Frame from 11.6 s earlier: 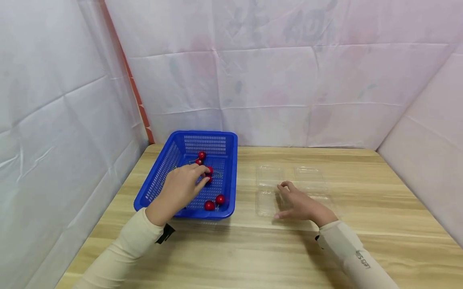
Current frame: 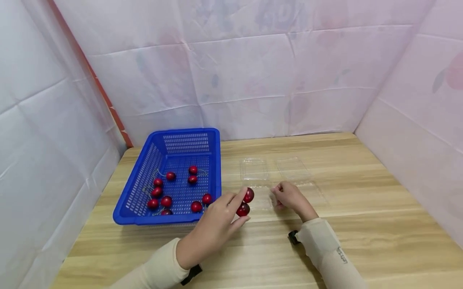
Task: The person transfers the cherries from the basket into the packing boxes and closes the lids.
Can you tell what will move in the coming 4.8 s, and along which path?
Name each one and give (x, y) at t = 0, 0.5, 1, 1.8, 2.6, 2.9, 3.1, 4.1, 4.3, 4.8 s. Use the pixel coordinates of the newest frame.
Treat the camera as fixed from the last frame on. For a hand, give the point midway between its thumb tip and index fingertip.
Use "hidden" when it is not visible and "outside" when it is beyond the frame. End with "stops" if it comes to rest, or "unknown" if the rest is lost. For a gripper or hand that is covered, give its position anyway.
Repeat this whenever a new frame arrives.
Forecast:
pair of red cherries: (245, 202) (252, 205) (260, 200) (263, 194) (263, 195) stops
left hand: (256, 204) (263, 207) (270, 202) (274, 195) (276, 198) (278, 202) (278, 202) (277, 197) (276, 195) (279, 202)

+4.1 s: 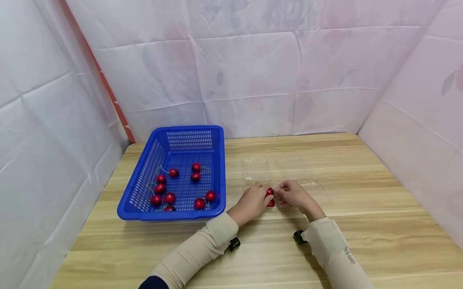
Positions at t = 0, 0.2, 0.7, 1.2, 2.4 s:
left hand: (280, 196) (279, 194) (283, 201) (276, 222) (230, 195)

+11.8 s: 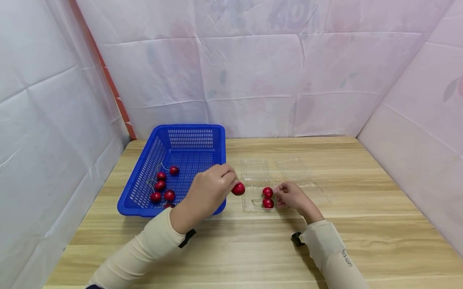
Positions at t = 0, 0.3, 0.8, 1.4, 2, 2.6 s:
pair of red cherries: (236, 187) (243, 193) (254, 202) (255, 202) (256, 200) hidden
left hand: (244, 181) (250, 186) (258, 196) (261, 198) stops

